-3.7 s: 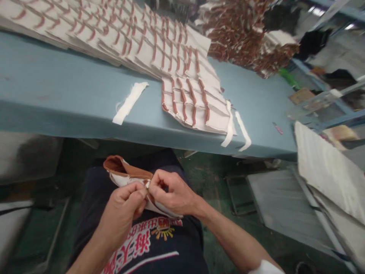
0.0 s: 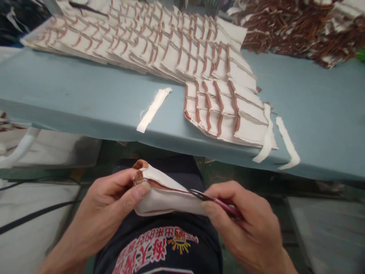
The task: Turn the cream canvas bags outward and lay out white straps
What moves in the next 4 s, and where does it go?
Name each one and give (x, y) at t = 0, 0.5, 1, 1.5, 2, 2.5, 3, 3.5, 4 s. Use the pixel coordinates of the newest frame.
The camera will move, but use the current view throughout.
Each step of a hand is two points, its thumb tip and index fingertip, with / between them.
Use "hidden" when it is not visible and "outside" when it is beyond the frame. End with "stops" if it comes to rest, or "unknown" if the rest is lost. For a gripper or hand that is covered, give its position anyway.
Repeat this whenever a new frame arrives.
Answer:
cream canvas bag with brown lining: (164, 195) (132, 212) (132, 215) (132, 227) (134, 229) (134, 208) (127, 214) (135, 218) (133, 208)
pink thread snips: (217, 202) (149, 201) (143, 207) (131, 221) (136, 217) (132, 189) (134, 207) (142, 200) (148, 200)
left hand: (148, 183)/(150, 194) (131, 192)/(135, 200) (134, 197)/(131, 216) (137, 206)/(132, 226) (138, 206)/(134, 224) (151, 209)/(149, 229) (126, 210)/(132, 223) (134, 206)/(128, 222) (138, 205)/(136, 224)
right hand: (201, 201)/(202, 209) (147, 195)/(152, 205) (144, 200)/(151, 206) (145, 215)/(145, 217) (139, 214)/(141, 214) (138, 187)/(145, 181) (107, 231)/(141, 206) (129, 210)/(140, 202) (131, 207)/(147, 201)

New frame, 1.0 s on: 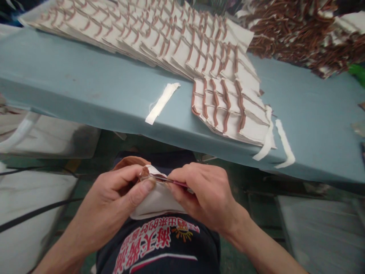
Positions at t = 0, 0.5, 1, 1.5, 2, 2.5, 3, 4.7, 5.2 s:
cream canvas bag with brown lining: (153, 194) (154, 204) (154, 207) (150, 191) (146, 194) (151, 199) (149, 190) (143, 164) (141, 151)
pink thread snips: (173, 182) (165, 191) (166, 190) (174, 158) (164, 181) (164, 179) (169, 179) hidden (180, 109)
left hand: (153, 178)/(148, 197) (156, 187)/(150, 206) (156, 187)/(151, 205) (167, 191)/(164, 210) (144, 191)/(149, 203) (151, 188)/(143, 203) (154, 187)/(151, 205) (134, 160)/(136, 172) (131, 142)/(132, 145)
right hand: (168, 179)/(169, 188) (169, 193)/(165, 197) (160, 193)/(161, 194) (165, 165)/(164, 164) (135, 204)/(158, 188) (146, 191)/(155, 186) (149, 189)/(162, 185) (167, 112)/(169, 104) (154, 116)/(154, 122)

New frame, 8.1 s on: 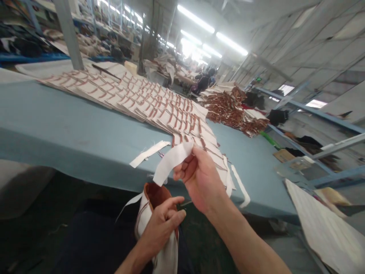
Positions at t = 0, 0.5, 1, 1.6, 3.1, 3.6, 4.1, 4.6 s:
cream canvas bag with brown lining: (154, 221) (162, 255) outside (137, 258) (124, 243) (119, 247) (121, 246) (122, 243)
smooth white strap: (170, 159) (164, 220) (141, 237) (153, 236) (148, 247) (140, 248) (140, 245) (140, 243)
left hand: (187, 208)/(187, 202) (163, 217)/(169, 211) (176, 242)/(176, 256) (120, 225)/(126, 258) (141, 235)/(135, 269) (133, 235)/(123, 272) (131, 232)/(122, 269) (129, 240)/(126, 262)
right hand: (186, 138)/(181, 156) (198, 210)/(189, 225) (137, 245)/(138, 252) (154, 228)/(155, 244) (146, 244)/(155, 259) (138, 241)/(149, 250) (138, 235)/(148, 247) (137, 232)/(146, 244)

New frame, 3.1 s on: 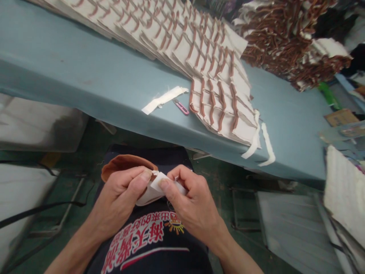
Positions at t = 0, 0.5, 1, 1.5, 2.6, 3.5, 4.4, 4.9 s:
cream canvas bag with brown lining: (137, 177) (133, 179) (136, 178) (136, 176) (124, 177) (144, 196) (148, 189) (149, 192)
smooth white strap: (161, 183) (154, 182) (154, 180) (154, 178) (155, 198) hidden (164, 229) (159, 222)
left hand: (153, 172)/(150, 196) (145, 171)/(140, 196) (145, 169)/(140, 193) (143, 175)/(143, 190) (141, 181)/(147, 192) unknown
right hand: (159, 180)/(169, 192) (151, 177)/(163, 185) (151, 172)/(162, 183) (150, 169)/(160, 180) (146, 179)/(153, 184) (147, 198)/(141, 183) (147, 196)/(158, 193) (152, 195)/(151, 196)

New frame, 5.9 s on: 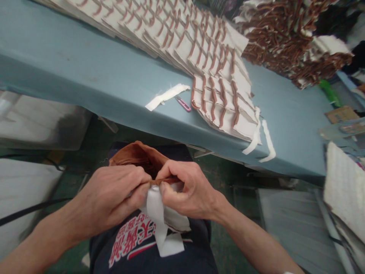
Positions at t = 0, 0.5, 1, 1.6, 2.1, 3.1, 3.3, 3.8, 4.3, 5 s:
cream canvas bag with brown lining: (149, 183) (151, 184) (155, 177) (167, 179) (174, 183) (157, 155) (159, 156) (155, 176) (150, 187) (148, 189)
smooth white strap: (160, 222) (161, 223) (172, 230) (188, 230) (175, 189) (153, 121) (165, 136) hidden hidden hidden
left hand: (143, 186)/(146, 193) (153, 185)/(148, 193) (166, 198)/(155, 215) (191, 201)/(185, 220) (193, 234)/(193, 249) (155, 148)/(153, 155) (149, 158)/(148, 170) (144, 178)/(144, 193) unknown
right hand: (167, 188)/(162, 191) (165, 182)/(160, 189) (183, 200)/(178, 210) (201, 191)/(190, 202) (197, 161)/(193, 174) (158, 170)/(155, 168) (138, 191)/(144, 187) (151, 172)/(156, 167) (144, 185)/(150, 180) (145, 178)/(118, 183)

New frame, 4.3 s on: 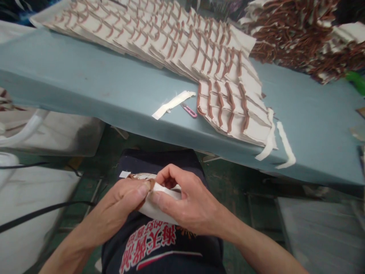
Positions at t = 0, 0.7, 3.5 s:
right hand: (151, 196)/(157, 191) (150, 194)/(125, 198) (165, 193)/(178, 178)

